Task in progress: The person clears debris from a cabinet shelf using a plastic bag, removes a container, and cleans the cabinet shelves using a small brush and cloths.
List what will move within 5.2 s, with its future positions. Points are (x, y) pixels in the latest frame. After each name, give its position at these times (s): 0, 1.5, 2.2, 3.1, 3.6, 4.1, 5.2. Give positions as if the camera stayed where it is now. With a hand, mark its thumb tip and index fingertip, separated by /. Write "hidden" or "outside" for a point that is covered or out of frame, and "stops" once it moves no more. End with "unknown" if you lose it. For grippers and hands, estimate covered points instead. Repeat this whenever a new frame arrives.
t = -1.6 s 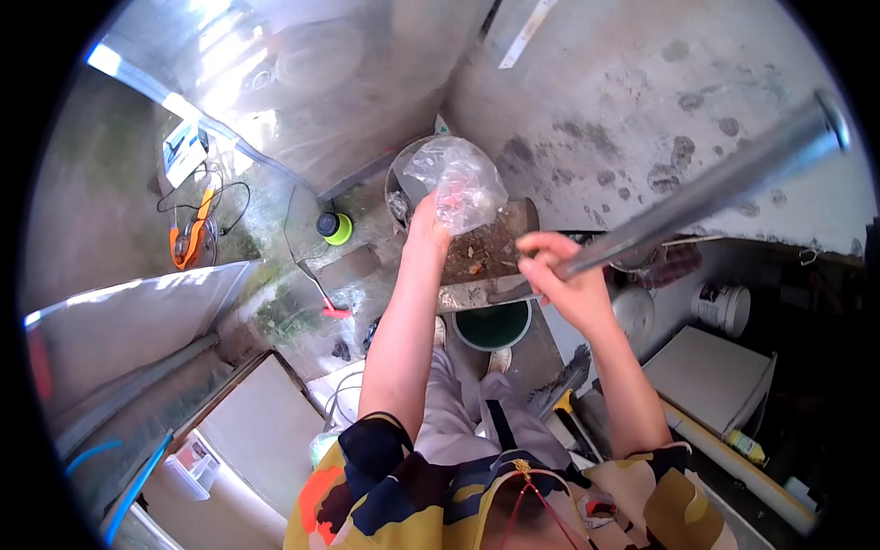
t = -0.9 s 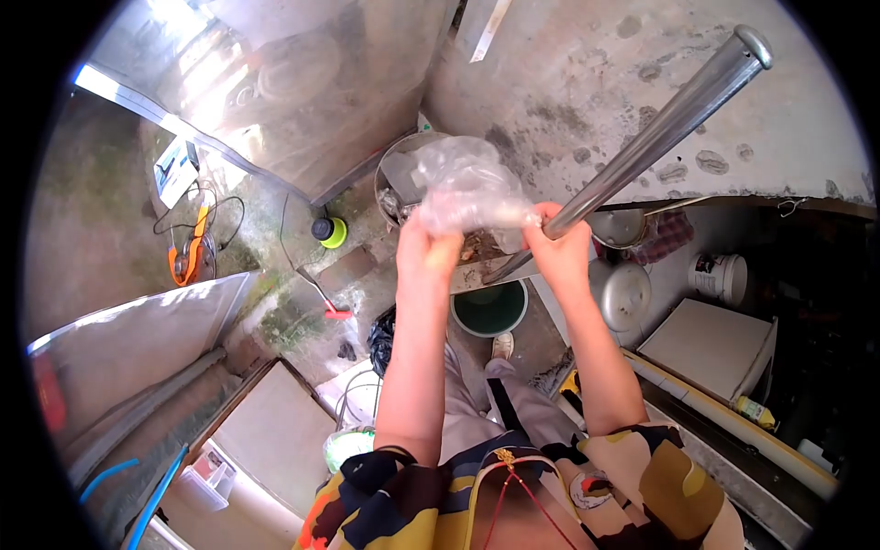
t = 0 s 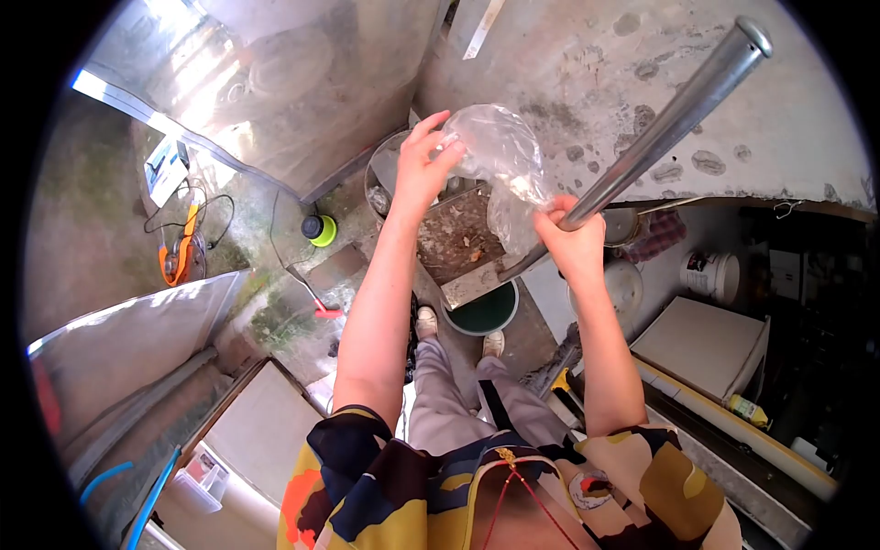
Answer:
clear plastic bag: (500, 158) (444, 122) (429, 149) (419, 161) (396, 159) (347, 203) (378, 531)
long-handled metal dustpan: (463, 247) (457, 239) (463, 235) (463, 234) (453, 235) (416, 211) (450, 433)
left hand: (462, 148)/(459, 137) (413, 118)/(408, 113) (417, 156)/(414, 146) (398, 168)/(398, 158) (373, 171)/(374, 149) (290, 237)/(276, 214) outside
right hand: (537, 216)/(546, 218) (523, 233)/(527, 211) (515, 238)/(517, 217) (507, 250)/(506, 225) (483, 225)/(488, 221) (440, 140)/(455, 139) (359, 504)/(345, 495)

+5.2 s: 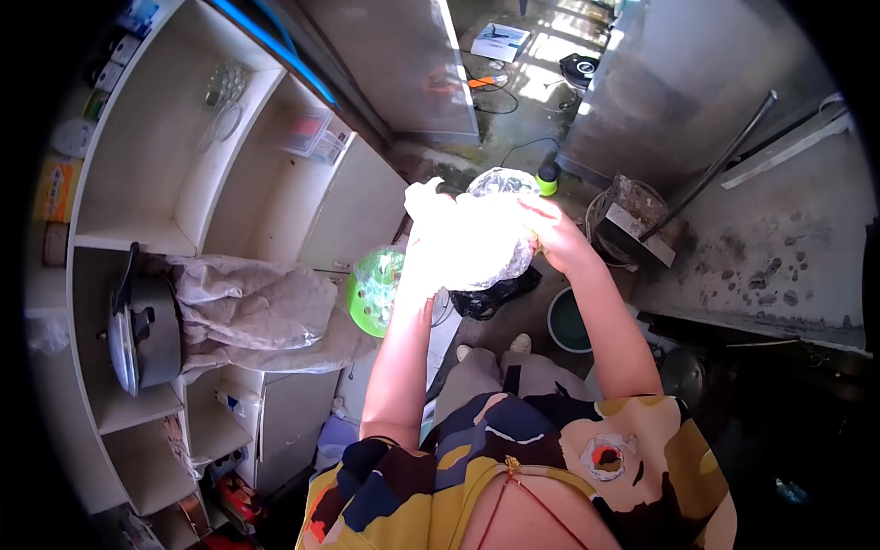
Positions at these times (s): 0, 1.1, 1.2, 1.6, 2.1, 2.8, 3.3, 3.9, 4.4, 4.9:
clear plastic bag: (484, 236) (278, 404) (279, 415) (262, 435) (287, 534) outside (127, 526) (120, 489) (124, 496) (114, 485)
small crumpled yellow cloth: hidden hidden hidden hidden hidden (189, 504) (163, 526) (138, 528) (132, 521) (132, 521)
left hand: (433, 204)/(436, 196) (274, 414)/(264, 405) (272, 424)/(262, 415) (262, 439)/(254, 432) (286, 540)/(291, 541) outside (125, 527)/(120, 526) (123, 493)/(122, 489) (127, 500)/(123, 492) (113, 487)/(106, 479)
right hand: (513, 209)/(500, 205) (283, 400)/(276, 400) (280, 409)/(273, 409) (254, 433)/(258, 433) (218, 472)/(220, 469) (197, 509)/(196, 512) (168, 528)/(166, 528) (140, 527)/(139, 529) (134, 522)/(133, 523) (135, 522)/(132, 522)

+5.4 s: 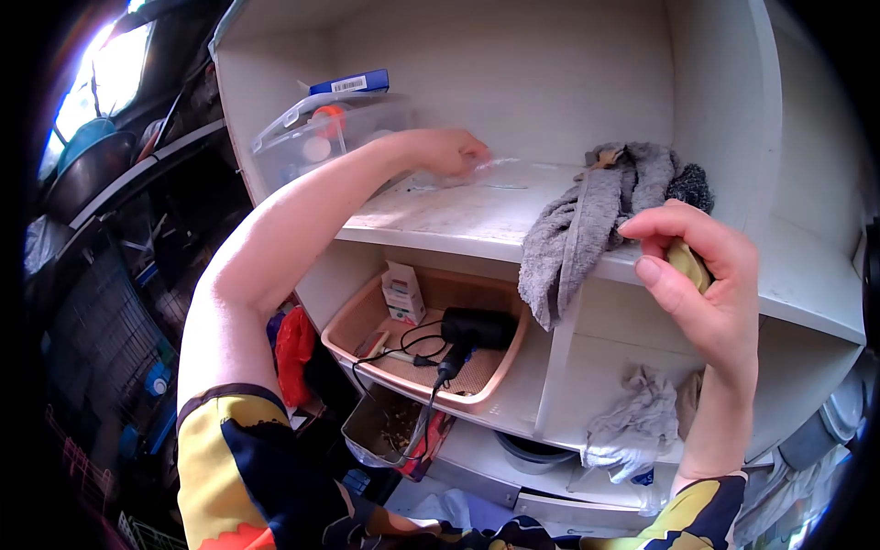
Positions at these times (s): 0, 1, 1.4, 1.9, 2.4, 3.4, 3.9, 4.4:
clear plastic bag: (470, 168) (437, 164) (542, 185) (436, 186) (513, 192) (435, 170) (422, 166) (434, 152)
small crumpled yellow cloth: (689, 263) (687, 263) (692, 261) (692, 258) (674, 236) stops
left hand: (479, 174)/(484, 168) (430, 192)/(430, 171) (533, 187)/(535, 170) (412, 199)/(410, 188) (493, 215)/(495, 205) (423, 168)/(428, 163) (420, 177)/(422, 175) (433, 154)/(433, 146)
right hand: (646, 270)/(640, 241) (645, 278)/(635, 244) (645, 273)/(633, 245) (647, 271)/(631, 243) (633, 235)/(621, 220) (633, 229)/(624, 221) (629, 240)/(623, 231) (629, 237)/(623, 228)

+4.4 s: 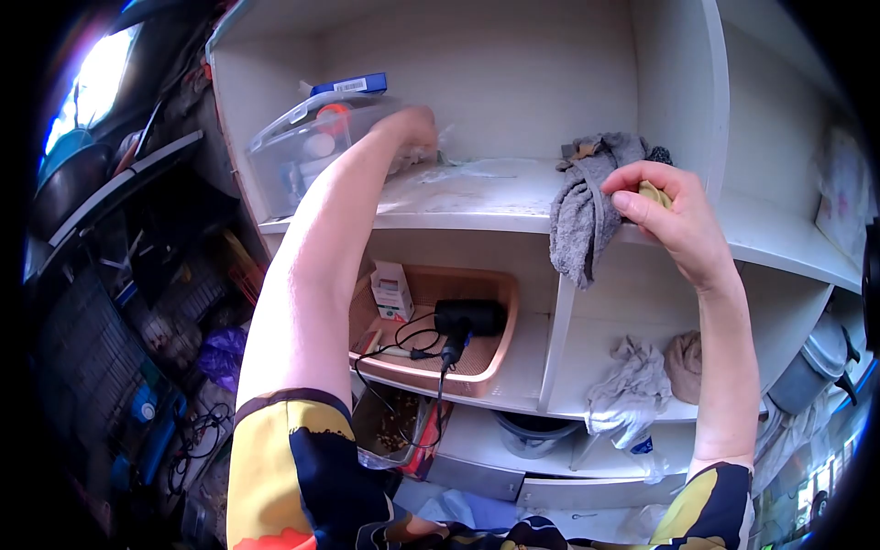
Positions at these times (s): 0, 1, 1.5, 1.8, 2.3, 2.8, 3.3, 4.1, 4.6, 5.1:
clear plastic bag: (424, 151) (430, 151) (447, 147) (462, 136) (464, 146) (459, 156) (467, 155) (460, 160) (465, 156) (470, 158)
left hand: (424, 152)/(422, 145) (437, 136)/(438, 133) (436, 134)/(443, 133) (451, 116)/(459, 116) (461, 138)/(473, 127) (454, 156)/(467, 149) (463, 153)/(472, 152) stops

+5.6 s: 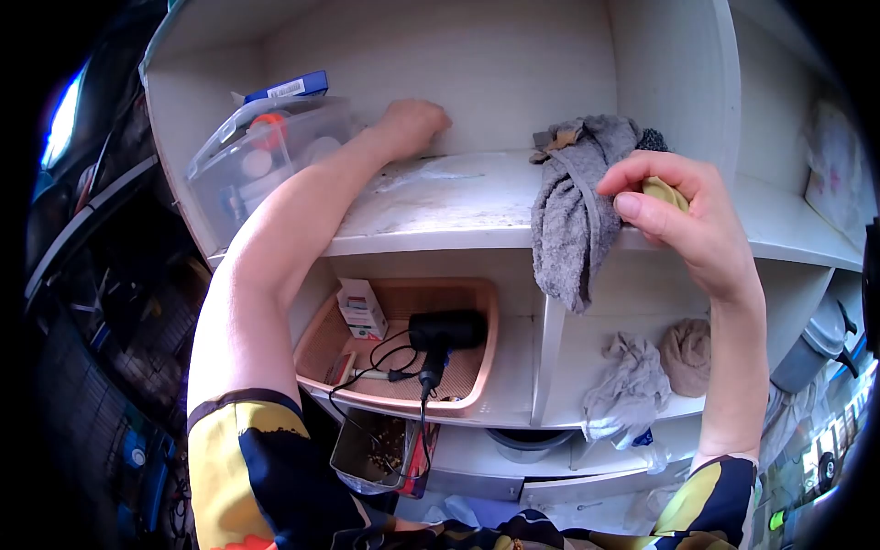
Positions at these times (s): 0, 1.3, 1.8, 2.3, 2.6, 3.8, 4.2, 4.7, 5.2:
clear plastic bag: (413, 153) (403, 156) (414, 159) (413, 158) (422, 155) (434, 164) (413, 151) (398, 142) (393, 161)
pale green and white plastic wrapper strip: (430, 175) (430, 175) (430, 175) (430, 175) (430, 175) hidden (418, 171) (412, 162) (425, 165)
left hand: (425, 134)/(438, 133) (406, 151)/(410, 153) (422, 151)/(436, 153) (420, 147)/(430, 149) (420, 150)/(429, 149) (474, 173)/(476, 165) (442, 140)/(444, 132) (418, 113)/(428, 108) (419, 170)/(413, 145)

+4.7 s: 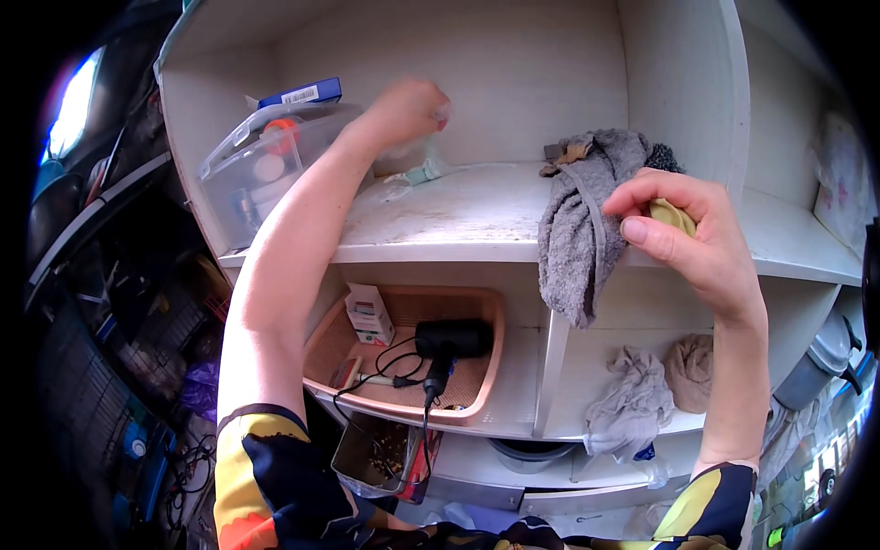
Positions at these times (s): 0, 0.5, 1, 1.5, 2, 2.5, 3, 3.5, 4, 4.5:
clear plastic bag: (410, 151) (405, 169) (418, 151) (395, 136) (368, 188) (356, 196) (370, 191) (375, 186) (367, 184) (365, 184)
pale green and white plastic wrapper strip: (424, 172) (436, 175) (470, 146) (451, 127) (425, 166) (437, 180) (437, 173) (430, 160) (429, 155) (434, 145)
left hand: (431, 123)/(440, 118) (430, 180)/(424, 155) (429, 124)/(452, 118) (405, 107)/(431, 103) (390, 175)/(404, 165) (400, 188)/(406, 170) (396, 187)/(409, 169) (407, 179)/(421, 156) (407, 188)/(414, 163) (404, 190)/(416, 163)

